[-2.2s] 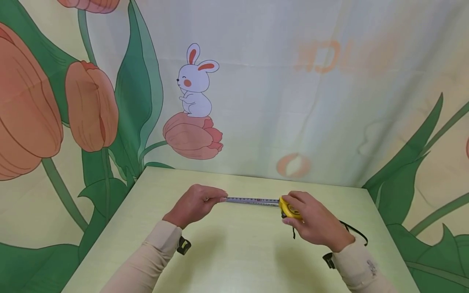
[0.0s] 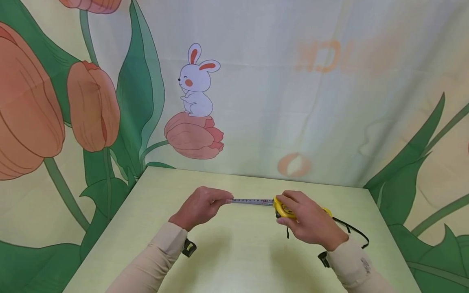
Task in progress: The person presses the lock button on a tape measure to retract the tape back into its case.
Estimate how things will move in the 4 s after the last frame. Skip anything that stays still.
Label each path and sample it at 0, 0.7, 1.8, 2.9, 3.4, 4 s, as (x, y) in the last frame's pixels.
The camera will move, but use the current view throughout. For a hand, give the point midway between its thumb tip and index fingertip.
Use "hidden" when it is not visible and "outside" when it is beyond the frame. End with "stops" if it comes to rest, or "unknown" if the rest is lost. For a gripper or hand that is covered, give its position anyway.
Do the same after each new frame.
yellow tape measure: (284, 208) (283, 209) (281, 208) (278, 210) (275, 211) (274, 210)
right hand: (267, 203) (267, 203) (265, 203) (261, 204) stops

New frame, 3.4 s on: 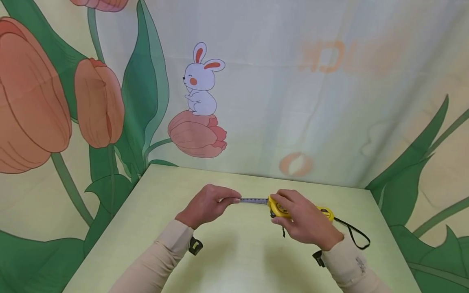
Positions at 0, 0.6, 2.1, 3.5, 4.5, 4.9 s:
yellow tape measure: (278, 208) (277, 207) (270, 210) (266, 208) (264, 209) (259, 210)
right hand: (262, 202) (261, 202) (254, 203) (251, 203) (248, 204) (242, 205)

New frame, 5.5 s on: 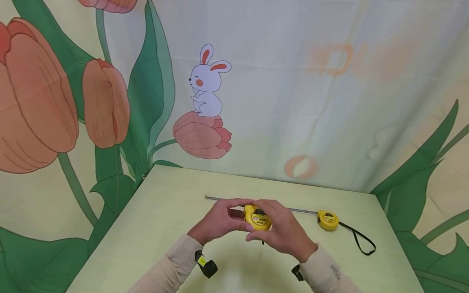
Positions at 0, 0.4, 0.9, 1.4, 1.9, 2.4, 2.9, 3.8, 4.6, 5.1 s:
yellow tape measure: (257, 217) (252, 218) (240, 229) (225, 233) (216, 238) (216, 241) stops
yellow tape measure: (328, 220) (328, 220) (328, 220) (328, 220) (328, 220) (328, 220) (328, 220) (326, 210) (337, 196) (345, 187)
left hand: (248, 207) (242, 208) (232, 219) (219, 222) (212, 228) (211, 231) (203, 199) (206, 191) (204, 173) (199, 167)
right hand: (241, 212) (241, 212) (232, 221) (219, 225) (213, 230) (213, 232) (274, 198) (306, 205) (314, 191) (318, 186)

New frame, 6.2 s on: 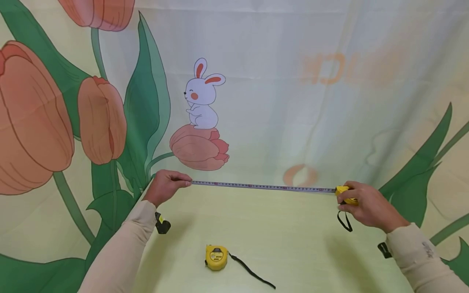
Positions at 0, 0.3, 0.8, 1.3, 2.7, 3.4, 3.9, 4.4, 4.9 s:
yellow tape measure: (347, 195) (348, 196) (349, 200) (347, 200) (345, 200) (341, 199) (339, 199) (337, 198) (335, 197)
right hand: (321, 201) (323, 203) (324, 194) (322, 196) (319, 194) (316, 194) (315, 194) (313, 193) (311, 193)

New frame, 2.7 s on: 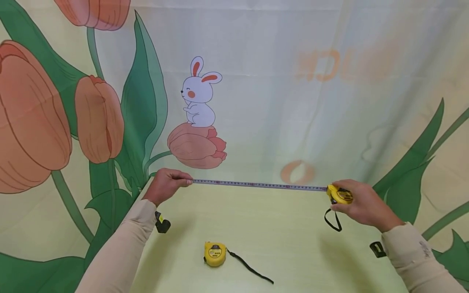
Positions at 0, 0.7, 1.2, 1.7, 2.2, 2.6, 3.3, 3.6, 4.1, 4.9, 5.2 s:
yellow tape measure: (340, 195) (337, 194) (335, 194) (333, 192) (331, 192) (330, 192) (326, 193) (327, 192) (325, 192) (322, 193) (320, 193)
left hand: (192, 177) (194, 177) (195, 177) (197, 176) (197, 176) (198, 177) (200, 178) (202, 178) (203, 178) (206, 180) (208, 180)
right hand: (315, 190) (312, 189) (311, 189) (309, 189) (308, 189) (306, 188) (303, 189) (303, 189) (301, 188) (300, 189) (298, 189)

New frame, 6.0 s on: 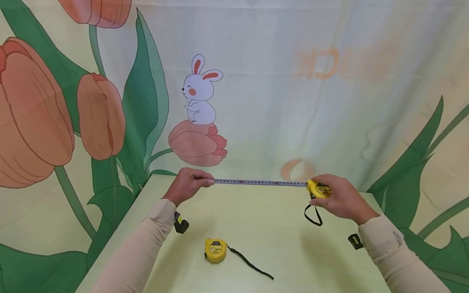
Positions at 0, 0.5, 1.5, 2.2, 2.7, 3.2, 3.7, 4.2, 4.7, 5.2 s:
yellow tape measure: (320, 190) (318, 190) (316, 189) (314, 189) (313, 189) (312, 189) (310, 189) (308, 190) stops
left hand: (211, 177) (212, 178) (216, 178) (218, 178) (220, 178) (223, 179) (225, 179) (227, 179) (229, 180) (232, 182)
right hand: (297, 187) (296, 186) (294, 186) (292, 186) (291, 186) (290, 186) (289, 186) (287, 187) stops

